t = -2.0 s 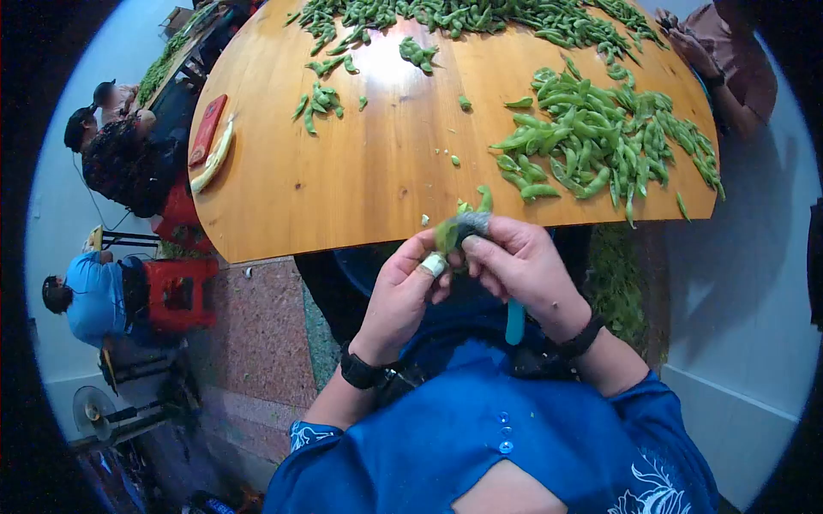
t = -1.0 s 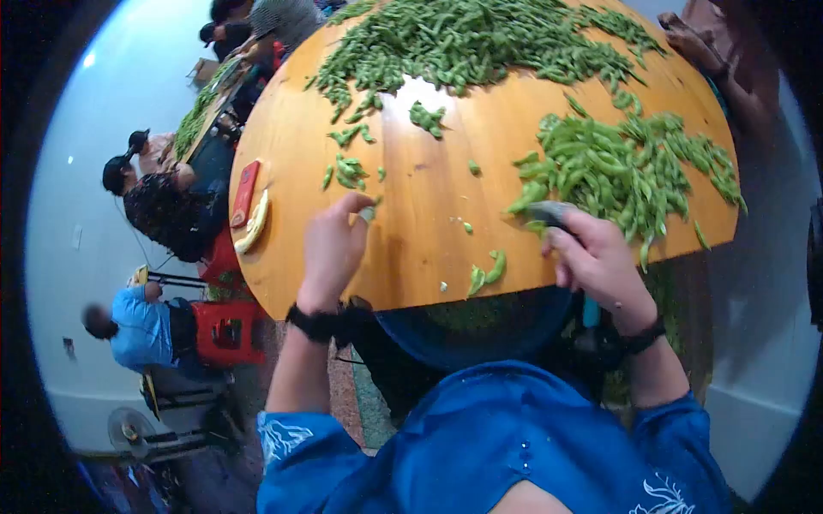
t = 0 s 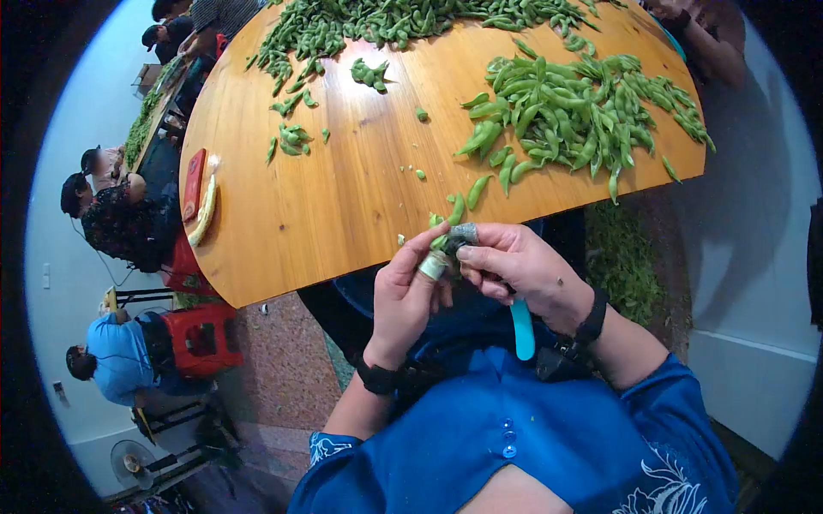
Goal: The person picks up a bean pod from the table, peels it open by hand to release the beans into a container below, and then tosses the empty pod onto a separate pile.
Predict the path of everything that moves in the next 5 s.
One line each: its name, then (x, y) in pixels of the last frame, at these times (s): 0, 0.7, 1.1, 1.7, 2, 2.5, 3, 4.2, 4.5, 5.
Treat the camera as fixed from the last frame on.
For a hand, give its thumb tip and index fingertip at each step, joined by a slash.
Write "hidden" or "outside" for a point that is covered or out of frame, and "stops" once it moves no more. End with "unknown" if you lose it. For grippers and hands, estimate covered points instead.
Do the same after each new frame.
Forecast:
small knife with teal handle: (521, 321) (539, 327) (518, 305) (486, 271) (496, 271) (505, 262) (502, 258) (539, 143) (541, 127) (513, 247)
green bean pod: (440, 242) (432, 267) (429, 285) (426, 246) (446, 255) (476, 270) (465, 244) hidden hidden hidden
left hand: (434, 259)/(442, 228) (400, 252)/(405, 247) (412, 254)/(417, 248) (446, 255)/(437, 244) (471, 258)/(467, 253) (455, 264)/(466, 255) (462, 273)/(461, 256) (422, 208)/(421, 200) (275, 137)/(282, 121) (349, 172)/(349, 141)
right hand: (465, 249)/(452, 261) (475, 274)/(459, 258) (448, 280)/(443, 256) (461, 282)/(468, 258) (477, 279)/(476, 259) (488, 277)/(499, 277) (494, 267)/(507, 263) (532, 145)/(533, 125) (540, 138)/(537, 129) (449, 168)/(435, 167)

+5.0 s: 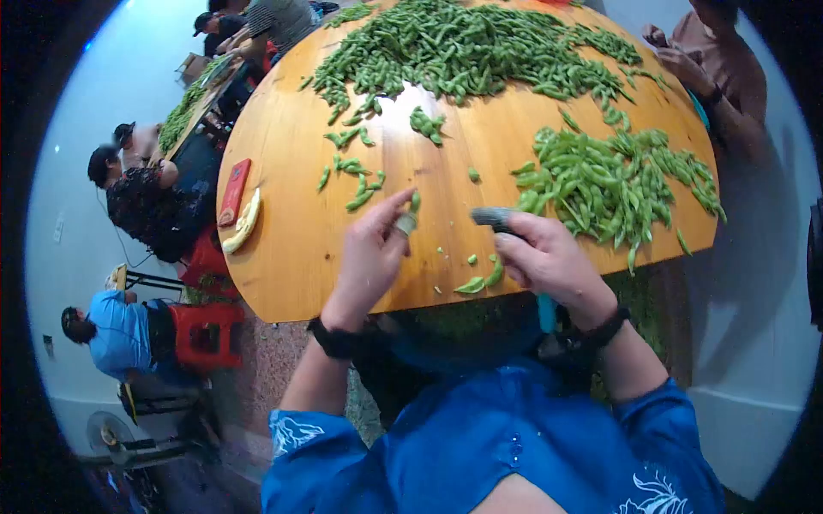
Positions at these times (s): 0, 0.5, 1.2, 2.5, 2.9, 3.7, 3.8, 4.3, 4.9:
small knife with teal handle: (545, 308) (528, 355) (527, 377) (528, 381) (548, 344) (589, 348) (588, 346) (555, 354) (476, 289)
green bean pod: (415, 202) (458, 274) (467, 298) (460, 314) (506, 253) hidden hidden hidden hidden
left hand: (409, 221)/(412, 192) (458, 291)/(457, 251) (462, 310)/(473, 287) (446, 315)/(453, 286) (448, 327)/(462, 295) (452, 362)/(460, 358) (445, 340)/(451, 332) (354, 204)/(351, 193) (445, 280)/(442, 265)
right hand: (502, 235)/(488, 231) (473, 290)/(459, 293) (488, 309)/(475, 312) (479, 324)/(463, 312) (529, 262)/(518, 243) (580, 273)/(571, 263) (579, 272)/(571, 259) (512, 289)/(500, 273) (467, 297)/(461, 280)

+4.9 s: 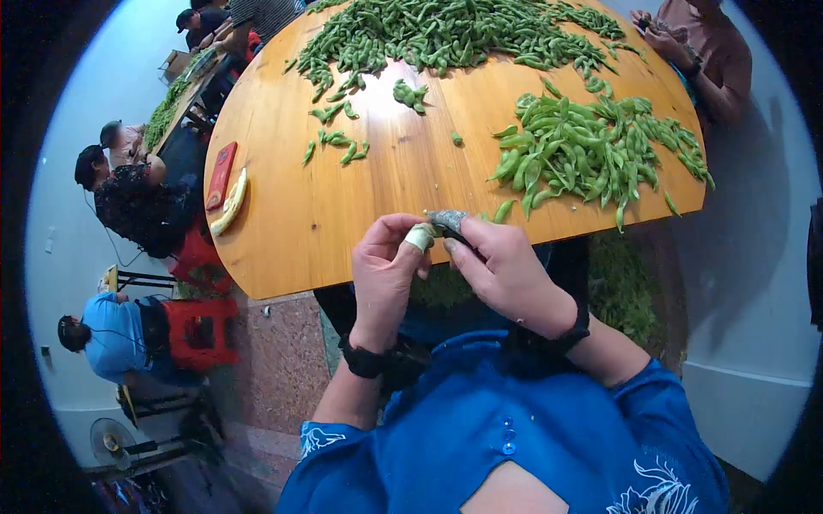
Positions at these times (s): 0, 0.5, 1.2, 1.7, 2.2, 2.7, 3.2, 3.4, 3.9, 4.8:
small knife with teal handle: (463, 242) (526, 334) (524, 344) (524, 339) (525, 349) (488, 245) (534, 234) (558, 211) (680, 172) (630, 135)
green bean pod: (431, 230) (439, 252) (454, 265) (451, 270) (452, 284) (471, 246) (490, 221) stops
left hand: (431, 235)/(428, 221) (440, 265)/(440, 231) (447, 283)/(453, 243) (447, 279)/(455, 249) (445, 287)/(455, 267) (431, 295)/(436, 284) (457, 229)/(466, 215) (443, 237)/(462, 215) (457, 308)/(477, 301) (426, 289)/(428, 280)
right hand: (454, 249)/(447, 233) (467, 268)/(459, 276) (469, 279)/(458, 282) (473, 271)/(463, 280) (471, 295)/(457, 288) (489, 253)/(485, 244) (526, 231)/(515, 213) (544, 215)/(538, 203) (671, 171)/(679, 171) (618, 141)/(620, 129)

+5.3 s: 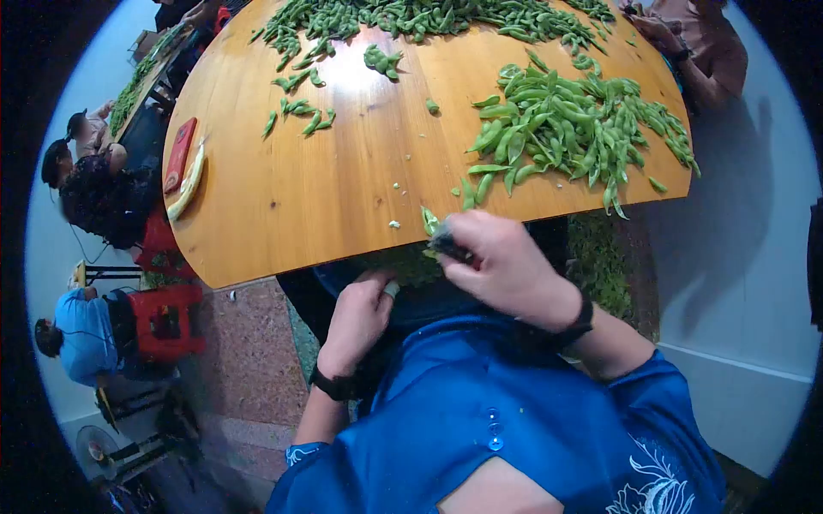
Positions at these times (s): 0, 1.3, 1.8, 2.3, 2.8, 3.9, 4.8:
small knife with teal handle: (453, 249) (580, 239) (520, 257) (528, 286) (522, 295) (506, 283) (584, 244)
green bean pod: hidden hidden (433, 154) (444, 192) (447, 199) (422, 192) (546, 154)
left hand: (390, 292)/(393, 278) (379, 75)/(391, 69) (430, 172)/(433, 137) (445, 216)/(445, 173) (444, 219)/(450, 186) (419, 196)/(442, 192) (421, 271)/(435, 255)
right hand: (447, 258)/(445, 242) (544, 172)/(529, 151) (467, 171)/(456, 183) (469, 207)/(452, 212) (471, 214)/(453, 217) (449, 197)/(427, 196) (569, 162)/(560, 155)

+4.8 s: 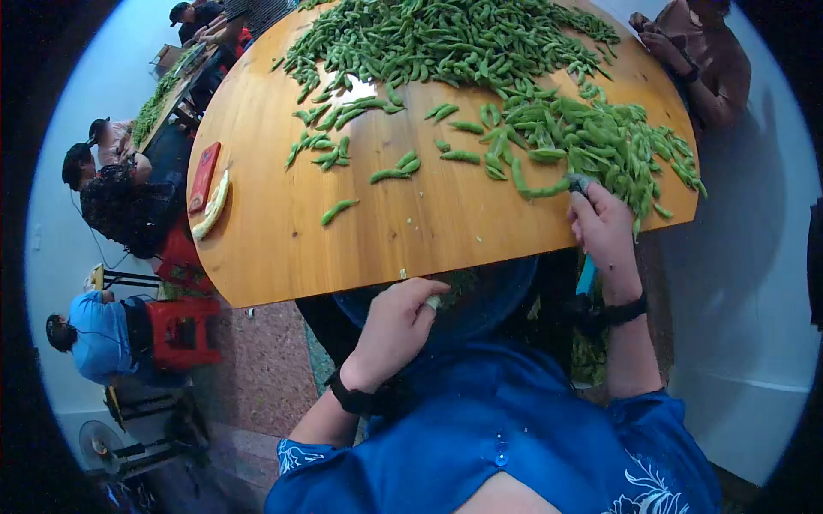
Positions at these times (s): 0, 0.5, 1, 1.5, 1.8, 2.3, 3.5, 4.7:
small knife with teal handle: (586, 275) (570, 289) (527, 320) (517, 336) (522, 335) (511, 334) (600, 278) (552, 332)
green bean pod: (550, 189) (516, 191) stops
green bean pod: hidden (406, 167) (454, 234) (454, 250) (449, 253) (445, 245) (578, 190) hidden
long curved green bean pod: (390, 175) (390, 175) (390, 175) (390, 175) (390, 175) (390, 175) (390, 175) (488, 238)
left hand: (431, 301)/(444, 286) (386, 191)/(387, 176) (447, 257)/(452, 220) (453, 268)/(453, 236) (437, 256)/(450, 233) (440, 249)/(449, 230) (454, 282)/(446, 272) (487, 266)/(490, 234)
right hand: (572, 196)/(564, 188) (539, 213)/(528, 195) (475, 250)/(464, 256) (474, 260)/(461, 263) (478, 256)/(462, 263) (464, 262)/(444, 253) (594, 198)/(589, 189) (514, 255)/(497, 254)

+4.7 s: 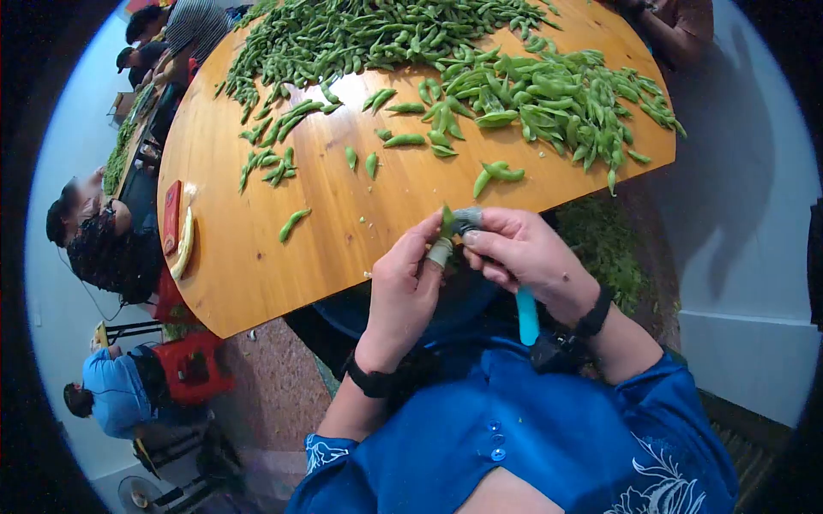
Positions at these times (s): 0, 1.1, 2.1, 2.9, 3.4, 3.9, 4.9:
small knife with teal handle: (527, 312) (549, 290) (520, 298) (482, 307) (431, 224) (428, 233) (503, 316)
long curved green bean pod: (446, 221) (478, 187) (545, 153) stops
green bean pod: hidden hidden (439, 203) (401, 218) (399, 220) (409, 217) (404, 228)
left hand: (445, 253)/(442, 217) (467, 214)/(470, 208) (433, 226)/(435, 182) (394, 232)/(404, 204) (378, 215)/(395, 208) (399, 216)/(412, 199) (415, 243)/(405, 213)
right hand: (469, 236)/(452, 238) (496, 211)/(478, 202) (458, 226)/(455, 241) (425, 226)/(410, 235) (427, 231)/(421, 222) (437, 249)/(443, 246) (435, 250)/(424, 251)

